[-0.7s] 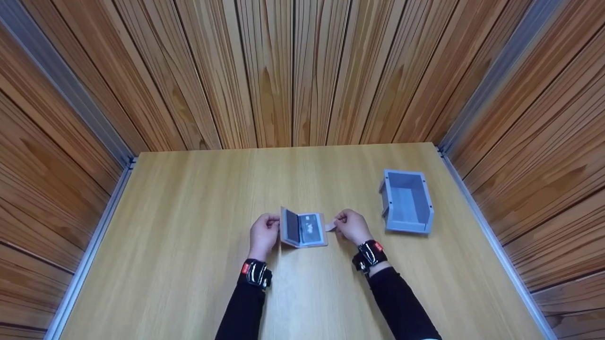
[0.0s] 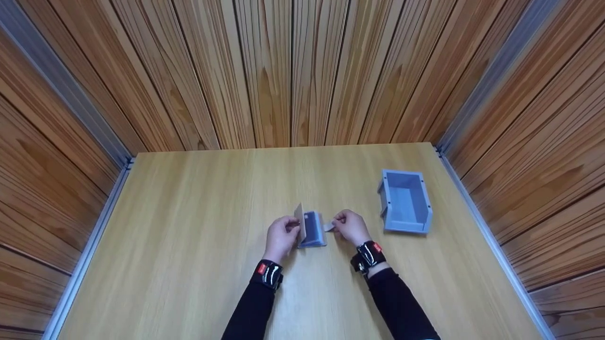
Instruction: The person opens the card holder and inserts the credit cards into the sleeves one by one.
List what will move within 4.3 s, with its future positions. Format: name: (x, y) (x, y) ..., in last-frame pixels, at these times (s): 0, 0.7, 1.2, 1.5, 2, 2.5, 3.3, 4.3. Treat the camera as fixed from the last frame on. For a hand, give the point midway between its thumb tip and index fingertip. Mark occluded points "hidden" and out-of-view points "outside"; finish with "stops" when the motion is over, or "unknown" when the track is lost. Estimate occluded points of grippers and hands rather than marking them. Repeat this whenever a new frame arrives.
right hand: (339, 223) (333, 222) (326, 223) (322, 224) stops

